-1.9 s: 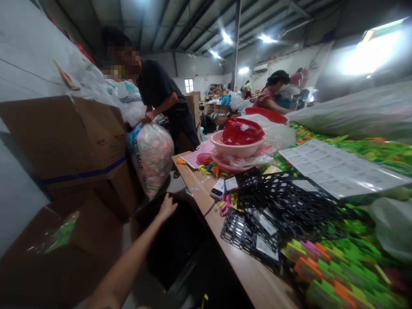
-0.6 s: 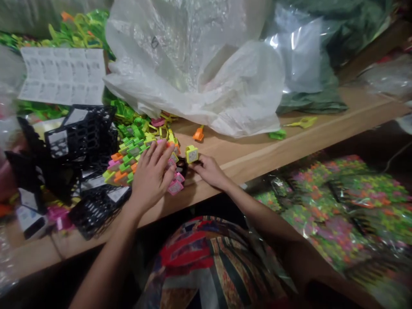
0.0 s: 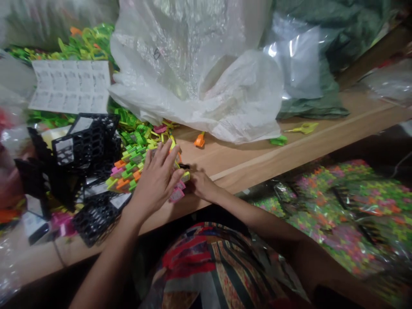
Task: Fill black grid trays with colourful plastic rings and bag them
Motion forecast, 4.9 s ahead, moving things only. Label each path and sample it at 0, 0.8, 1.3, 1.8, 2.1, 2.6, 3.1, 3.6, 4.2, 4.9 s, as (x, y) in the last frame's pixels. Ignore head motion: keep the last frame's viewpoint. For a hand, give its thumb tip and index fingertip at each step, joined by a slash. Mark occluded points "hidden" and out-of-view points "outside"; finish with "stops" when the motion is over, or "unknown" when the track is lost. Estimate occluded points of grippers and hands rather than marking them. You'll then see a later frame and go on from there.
tray filled with colourful rings: (145, 170) (142, 172) (142, 174) (139, 174) (139, 178) (141, 176) (145, 175) (140, 178) (178, 163) (176, 160)
orange plastic ring: (200, 141) (191, 149) (197, 162) (193, 167) (191, 170) (185, 177) (185, 177) hidden hidden hidden
yellow plastic ring: hidden hidden hidden (167, 143) (169, 144) (188, 146) (194, 160) (185, 172) hidden hidden
left hand: (183, 169)/(181, 146) (183, 167)/(181, 149) (183, 166)/(181, 149) (190, 167)/(186, 153) (188, 173)/(186, 173) (185, 172)/(184, 152) (187, 171)/(185, 146) (188, 173)/(187, 152) (216, 198)/(231, 185) (217, 197)/(234, 185)
right hand: (191, 184)/(179, 180) (195, 160)/(190, 157) (196, 172)/(188, 172) unknown

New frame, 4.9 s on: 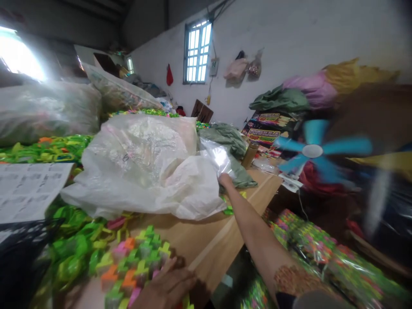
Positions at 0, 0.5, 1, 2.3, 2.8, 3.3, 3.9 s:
tray filled with colourful rings: (138, 270) (134, 284) outside stops
clear plastic bag: (218, 160) (214, 158) (166, 220) (119, 244) (85, 256) (66, 236) (118, 244)
left hand: outside/(204, 283) outside/(191, 267) unknown
right hand: (214, 171)/(217, 171) (211, 150)/(212, 152) (148, 194)/(146, 182) (128, 245)/(109, 209) (146, 233)/(155, 224) (146, 200)/(146, 193) (101, 200)/(126, 209)

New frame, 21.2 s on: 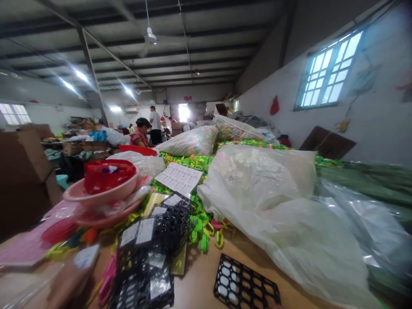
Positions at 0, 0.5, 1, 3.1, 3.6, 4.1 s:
empty black grid tray: (246, 284) hidden hidden hidden hidden outside
bunch of green and yellow rings: hidden hidden hidden (238, 241) (239, 249) (246, 264)

